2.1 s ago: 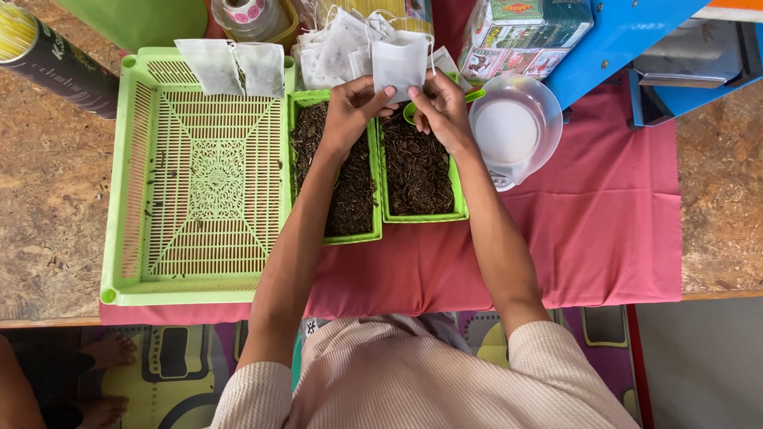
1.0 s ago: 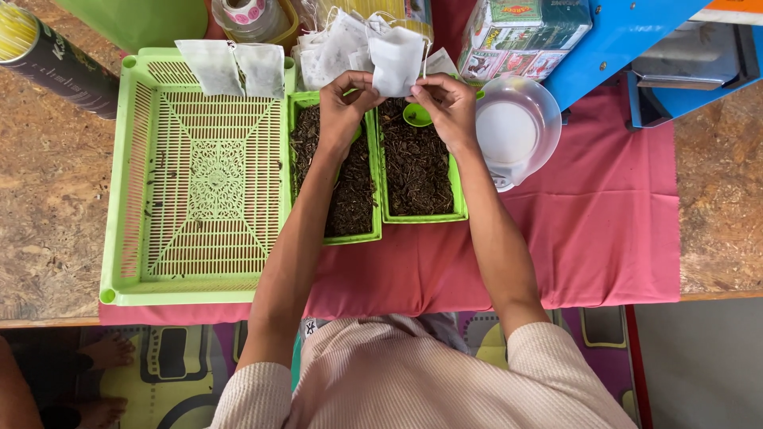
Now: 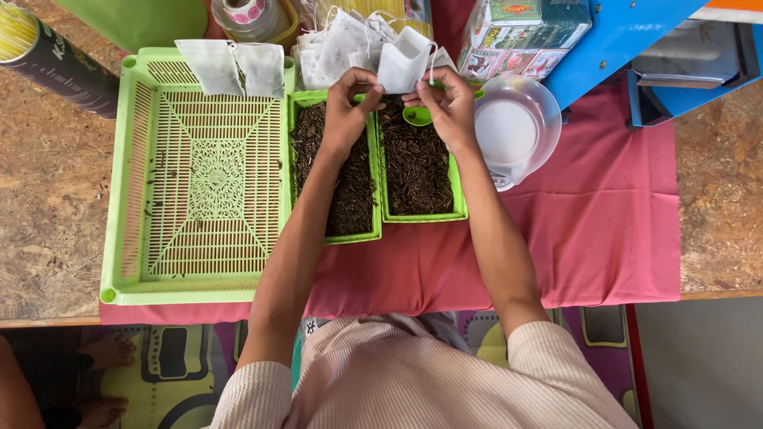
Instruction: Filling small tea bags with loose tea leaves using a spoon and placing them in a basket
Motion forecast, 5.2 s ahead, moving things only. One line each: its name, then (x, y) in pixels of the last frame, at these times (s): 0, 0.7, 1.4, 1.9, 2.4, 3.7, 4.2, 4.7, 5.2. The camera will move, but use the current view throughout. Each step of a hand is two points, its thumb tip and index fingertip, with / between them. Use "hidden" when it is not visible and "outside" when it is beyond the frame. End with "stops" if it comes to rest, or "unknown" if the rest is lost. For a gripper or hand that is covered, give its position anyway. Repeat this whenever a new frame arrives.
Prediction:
white drawstring tea bag: (403, 63) (400, 64) (393, 73) (397, 95) (402, 99) (403, 93) (401, 82) (399, 81) (398, 89)
right hand: (415, 86)/(420, 84) (415, 86)/(420, 84) (408, 98)/(413, 93) (401, 103)/(403, 88) (404, 102)/(404, 98) (390, 118)/(401, 111) (399, 103)/(400, 82) (411, 91)/(404, 92) (400, 103)/(404, 99)

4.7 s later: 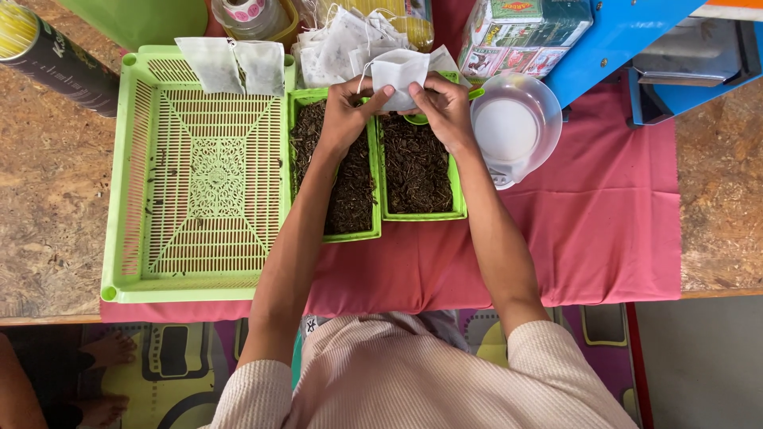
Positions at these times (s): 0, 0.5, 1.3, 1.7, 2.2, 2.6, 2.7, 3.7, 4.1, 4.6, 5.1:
white drawstring tea bag: (399, 79) (399, 87) (393, 82) (392, 84) (394, 79) (395, 87) (394, 87) (398, 103) (399, 104) (401, 100) (399, 96)
left hand: (393, 92)/(394, 89) (394, 94)/(391, 94) (388, 90)/(370, 80) (388, 92)/(358, 100) (391, 90)/(381, 71) (393, 92)/(383, 78) (394, 92)/(383, 79) (393, 93)/(391, 80) (394, 93)/(394, 82) (395, 97)/(395, 90) (393, 92)/(392, 83)
right hand: (412, 89)/(405, 91) (400, 101)/(404, 97) (406, 93)/(414, 92) (404, 93)/(415, 93) (399, 104)/(411, 101) (396, 112)/(413, 110) (396, 113)/(412, 112) (405, 108)/(399, 91) (403, 109)/(404, 103) (403, 105)/(407, 99) (411, 93)/(414, 94)

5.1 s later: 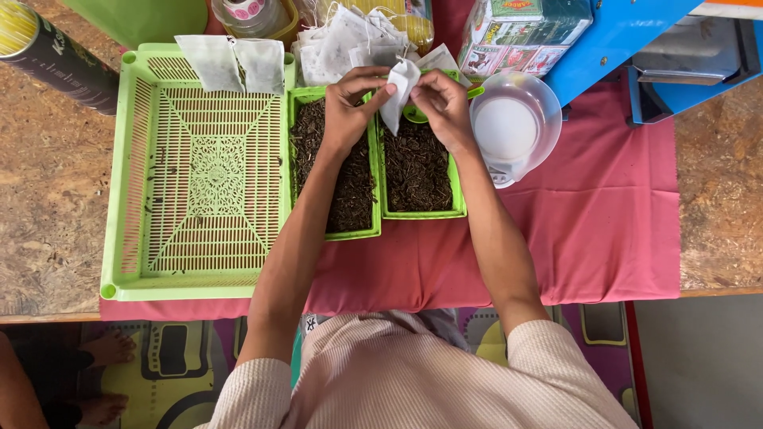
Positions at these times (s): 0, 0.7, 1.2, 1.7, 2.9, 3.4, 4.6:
green plastic spoon: (417, 113) (417, 113) (417, 113) (417, 113) (417, 113) (439, 104) (428, 89)
left hand: (393, 91)/(392, 81) (390, 85)/(390, 77) (392, 88)/(391, 80) (394, 92)/(394, 83) (383, 85)/(381, 76) (381, 84)/(382, 77) (378, 80)/(377, 77)
right hand: (411, 91)/(414, 92) (409, 90)/(413, 91) (411, 88)/(418, 90) (388, 130)/(396, 76) (422, 101)/(429, 67) (446, 113)/(455, 79) (435, 81)/(432, 85)

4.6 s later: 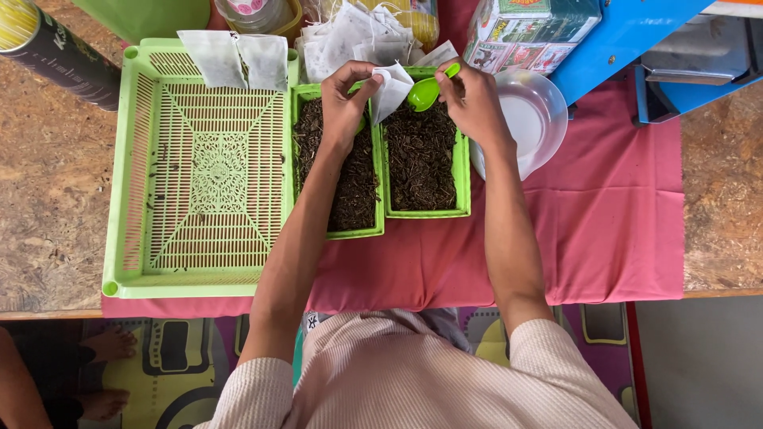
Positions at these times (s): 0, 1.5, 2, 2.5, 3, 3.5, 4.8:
white drawstring tea bag: (390, 91) (391, 90) (392, 91) (392, 91) (392, 91) (394, 91) (403, 111)
green plastic spoon: (433, 87) (444, 97) (439, 106) (437, 101) (449, 90) (455, 86) (459, 67)
left hand: (381, 77)/(380, 73) (382, 76)/(381, 73) (383, 78)/(383, 73) (383, 77)/(382, 73) (383, 76)/(382, 73) (382, 77)/(383, 70) (399, 90)/(402, 80)
right hand: (439, 78)/(436, 82) (445, 90)/(445, 95) (435, 93)/(445, 106) (436, 90)/(438, 98) (457, 73)/(453, 82) (463, 68)/(458, 77) (474, 52)/(471, 54)

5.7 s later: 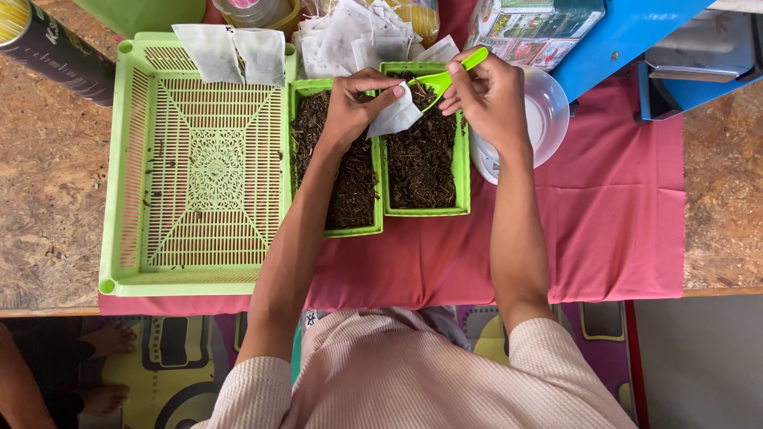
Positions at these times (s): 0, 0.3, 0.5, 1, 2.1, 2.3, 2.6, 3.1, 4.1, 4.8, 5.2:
green plastic spoon: (442, 81) (445, 80) (448, 79) (431, 92) (448, 74) (461, 67) (461, 72) (453, 82) (443, 86) (440, 82) (428, 90)
right hand: (448, 67)/(446, 70) (453, 64)/(450, 67) (456, 61)/(454, 69) (430, 83)/(431, 84) (458, 62)/(456, 64) (479, 48)/(476, 54) (476, 51)/(476, 58) (464, 59)/(470, 82) (449, 74)/(448, 75) (446, 69)/(445, 73) (433, 80)/(433, 84)

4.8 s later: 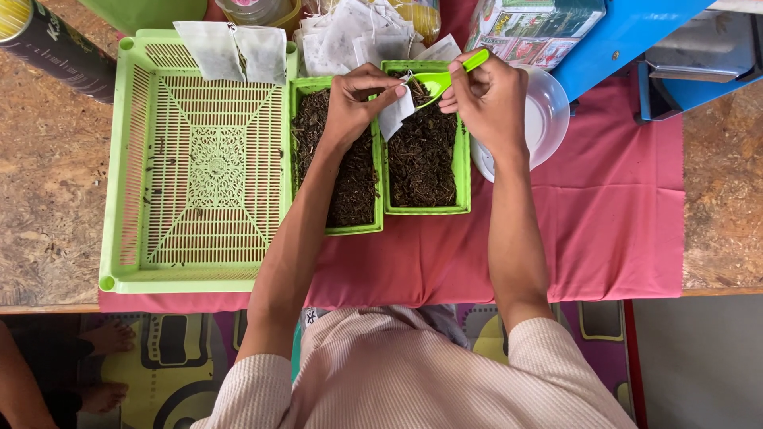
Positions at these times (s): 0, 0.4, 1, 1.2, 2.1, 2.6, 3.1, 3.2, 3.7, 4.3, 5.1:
white drawstring tea bag: (396, 111) (397, 111) (403, 82) (403, 85) (397, 87) (402, 87) (402, 88) (403, 87) (405, 88) (405, 89) (399, 94)
green plastic spoon: (441, 81) (430, 89) (418, 70) (420, 70) (457, 76) (446, 82) (439, 89) (441, 86) (438, 93) (459, 80) (437, 61)
left hand: (403, 92)/(402, 82) (403, 94)/(402, 83) (396, 82)/(394, 73) (397, 80)/(394, 73) (384, 68)/(381, 65) (390, 75)/(393, 64) stops
right hand: (448, 68)/(446, 71) (435, 78)/(434, 83) (421, 86)/(415, 68) (424, 83)/(421, 67) (465, 62)/(466, 62) (454, 64)/(458, 76) (447, 71)/(447, 76) (448, 71)/(447, 73) (443, 76)/(442, 83) (480, 55)/(474, 69) (447, 73)/(442, 55)

